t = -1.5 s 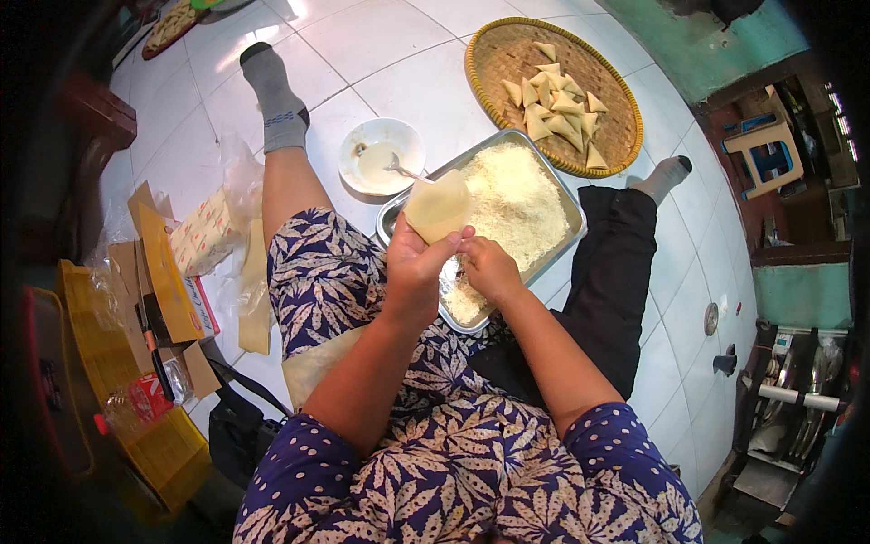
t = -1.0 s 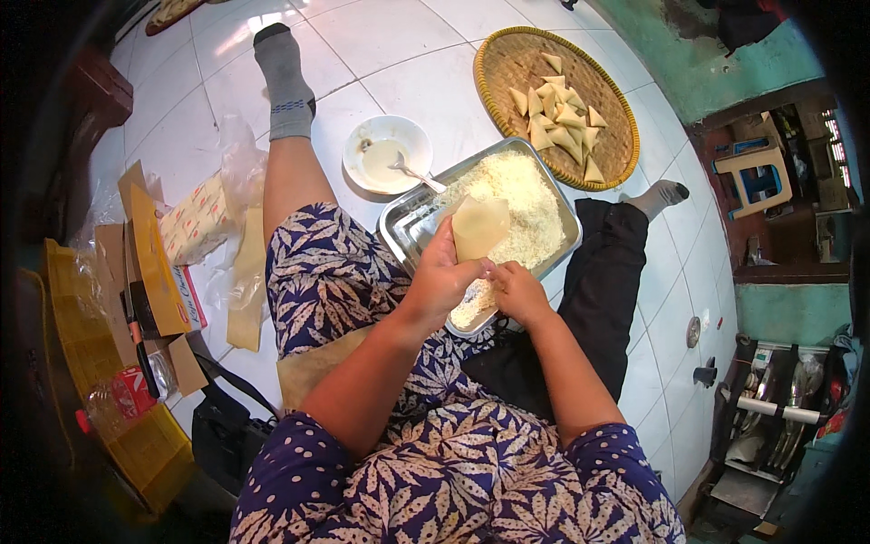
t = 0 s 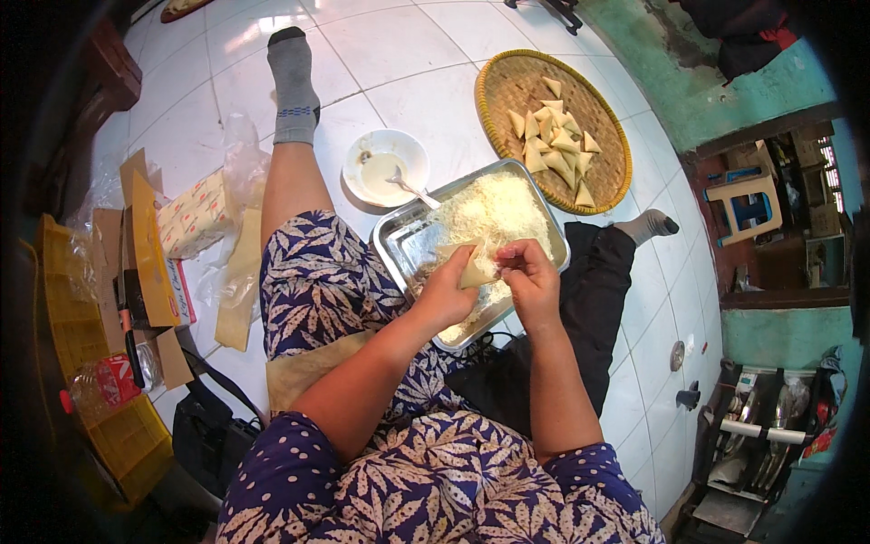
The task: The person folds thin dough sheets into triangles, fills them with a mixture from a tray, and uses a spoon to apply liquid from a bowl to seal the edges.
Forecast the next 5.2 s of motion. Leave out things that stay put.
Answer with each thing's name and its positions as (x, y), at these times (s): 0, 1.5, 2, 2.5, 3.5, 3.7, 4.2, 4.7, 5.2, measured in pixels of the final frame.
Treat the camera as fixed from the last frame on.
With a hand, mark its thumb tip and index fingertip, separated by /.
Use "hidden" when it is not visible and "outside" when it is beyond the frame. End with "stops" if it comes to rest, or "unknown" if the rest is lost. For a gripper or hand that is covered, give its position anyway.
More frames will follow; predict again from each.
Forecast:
folded triangular dough wrapper: (477, 268) (482, 273) (490, 273) (492, 275) (468, 262) (481, 254) (496, 276) (493, 277) (478, 249)
left hand: (476, 289)/(478, 251) (480, 297)/(484, 260) (493, 298)/(500, 270) (503, 291)/(507, 278) (477, 256)/(478, 245) (488, 270)/(489, 248) (497, 294)/(500, 272) (501, 284)/(506, 275) (483, 259)/(488, 249)
right hand: (503, 272)/(501, 258) (512, 277)/(503, 256) (511, 279)/(503, 255) (518, 273)/(512, 243) (450, 333)/(446, 327) (443, 328)/(444, 328) (533, 276)/(536, 260) (517, 280)/(511, 253) (496, 298)/(486, 305)

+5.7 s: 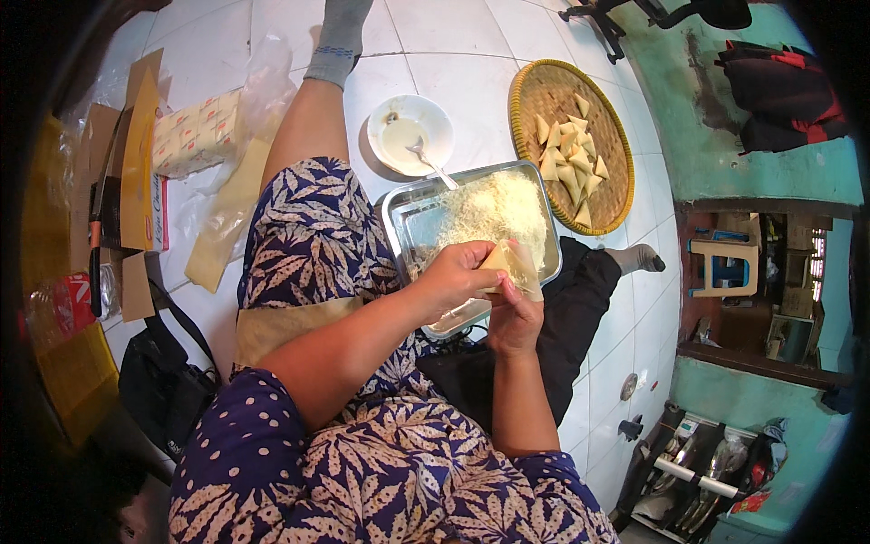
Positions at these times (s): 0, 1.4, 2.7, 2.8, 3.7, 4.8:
folded triangular dough wrapper: (507, 264) (503, 265) (459, 270) (463, 271) (487, 259) (475, 272)
left hand: (505, 272)/(513, 264) (492, 247)/(501, 268) (465, 229)/(474, 238) (459, 230)/(473, 239) (483, 258)/(487, 254) (473, 249)/(490, 247)
right hand: (510, 280)/(511, 244) (516, 275)/(498, 262) (469, 293)/(468, 259) (473, 293)/(472, 258) (506, 283)/(512, 282) (483, 288)/(486, 255)

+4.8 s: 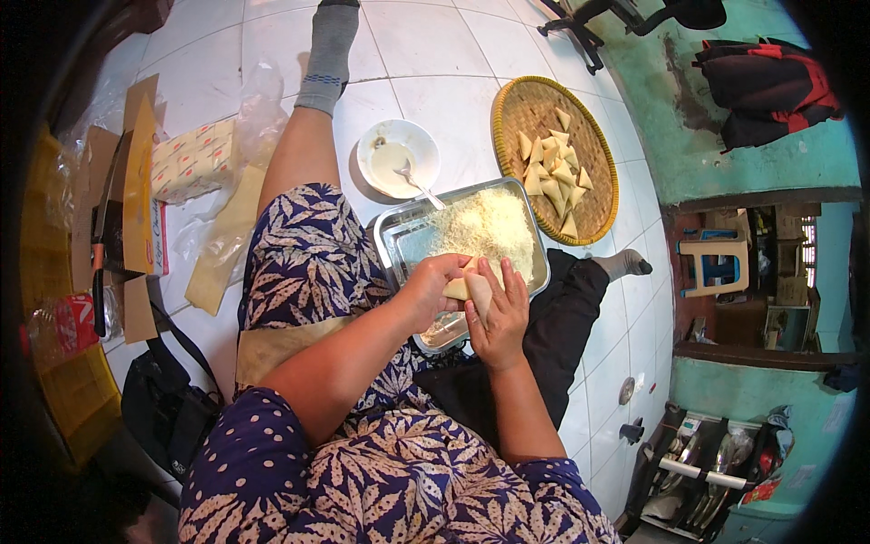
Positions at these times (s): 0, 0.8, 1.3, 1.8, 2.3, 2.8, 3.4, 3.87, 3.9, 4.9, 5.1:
folded triangular dough wrapper: (465, 287) (467, 266) (359, 165) (336, 146) (354, 146) (360, 150) (358, 152) (362, 153) (361, 153) (505, 231) (566, 494)
metal spoon: (417, 185) (417, 185) (412, 179) (416, 188) (420, 185) (403, 172) (397, 165) (412, 179) (416, 179) (422, 203) (424, 208)
left hand: (461, 266)/(478, 263) (475, 268)/(475, 267) (359, 156)/(359, 153) (331, 131)/(342, 135) (356, 133)/(361, 127) (364, 138)/(372, 131) (360, 139)/(368, 139) (364, 140)/(372, 141) (365, 140)/(372, 141) (496, 236)/(518, 215) (554, 513)/(617, 451)
right hand: (473, 303)/(474, 271) (484, 282)/(475, 248) (422, 197)/(425, 189) (427, 212)/(426, 207) (433, 219)/(435, 214) (414, 201)/(408, 198) (409, 194)/(405, 190) (417, 205)/(412, 200) (419, 206)/(415, 200) (440, 319)/(470, 259) (527, 503)/(623, 430)

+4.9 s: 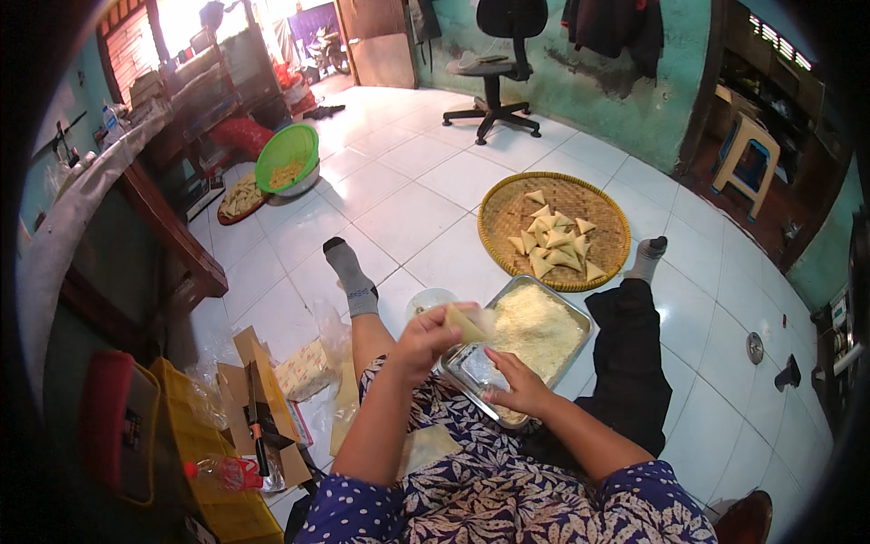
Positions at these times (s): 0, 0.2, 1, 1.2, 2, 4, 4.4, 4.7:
folded triangular dough wrapper: (465, 324) (520, 453) (544, 446) (545, 446) (531, 433) hidden hidden hidden
long thin dough strip: (427, 447) (427, 447) (427, 447) (427, 447) (427, 447) (471, 451) (526, 391) (530, 421)
left hand: (457, 330)/(471, 309) (510, 467)/(526, 405) (543, 440)/(538, 404) (541, 432)/(549, 410) (507, 438)/(492, 412) (467, 477)/(427, 433) (498, 476)/(499, 449) (501, 480)/(487, 432)
right hand: (485, 397)/(489, 351) (516, 475)/(524, 390) (551, 466)/(562, 430) (547, 458)/(556, 423) (538, 431)/(529, 416) (501, 435)/(463, 422) (587, 385)/(570, 359) (570, 406)/(552, 382)

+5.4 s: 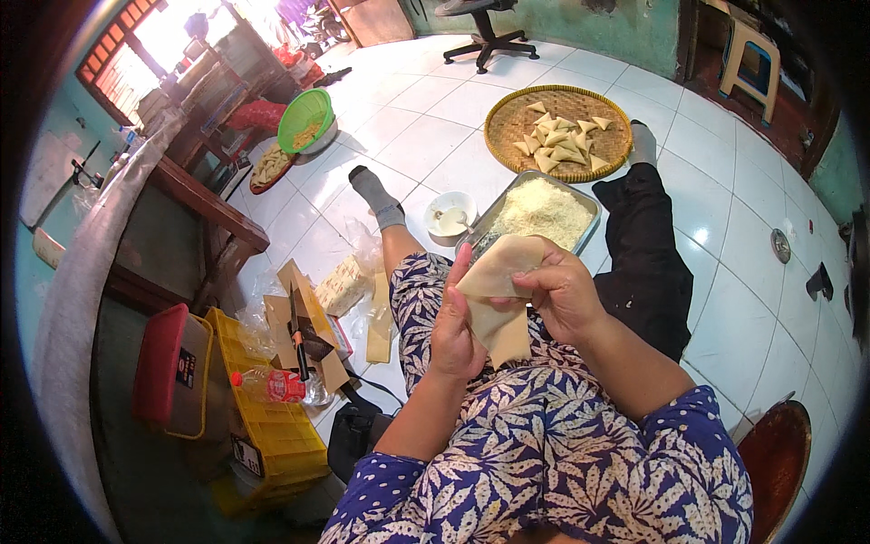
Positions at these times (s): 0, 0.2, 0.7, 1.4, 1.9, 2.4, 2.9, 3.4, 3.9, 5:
long thin dough strip: (496, 283) (489, 290) (467, 309) (469, 311) (466, 306) (528, 327) (500, 299) (471, 219) (483, 203) (497, 216)
left hand: (449, 285)/(472, 249) (440, 280)/(471, 251) (425, 276)/(471, 257) (430, 278)/(469, 259) (424, 286)/(450, 261) (496, 322)/(531, 317) (511, 326)/(517, 296) (484, 242)/(484, 222) (499, 224)/(500, 209) (513, 240)/(506, 218)
right hand: (518, 274)/(504, 248) (510, 287)/(497, 271) (492, 337)/(491, 329) (494, 333)/(493, 324) (497, 306)/(485, 261) (529, 306)/(500, 288) (526, 313)/(517, 300) (558, 243)/(556, 238) (544, 276)/(543, 264) (537, 301)/(530, 298)

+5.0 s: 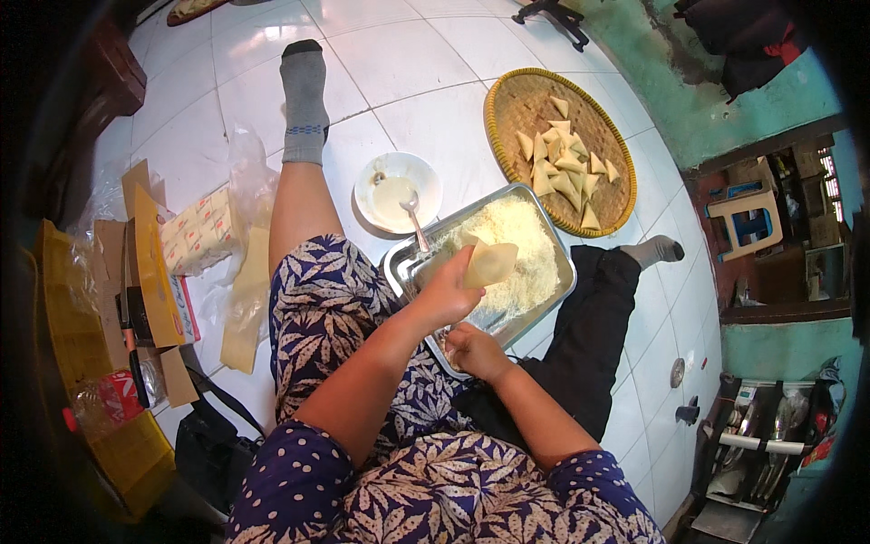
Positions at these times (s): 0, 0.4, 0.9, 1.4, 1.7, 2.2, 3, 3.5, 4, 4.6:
long thin dough strip: (488, 264) (490, 281) (493, 282) (494, 269) (484, 251) (491, 252) (495, 282) (493, 290) (502, 290) (495, 274)
left hand: (482, 291)/(484, 250) (475, 301)/(487, 268) (491, 307)/(501, 276) (496, 274)/(497, 260) (494, 268)/(493, 244) (495, 284)/(498, 243) (488, 306)/(499, 268) (508, 312)/(514, 294) (509, 296)/(514, 294) (498, 285)/(499, 280)
right hand: (459, 351)/(452, 344) (528, 296)/(520, 278) (505, 292)/(506, 276) (515, 308)/(512, 300) (464, 335)/(456, 326) (461, 353)/(456, 349) (539, 299)/(535, 286) (517, 300)/(509, 280) (527, 286)/(519, 269) (540, 280)/(536, 266)

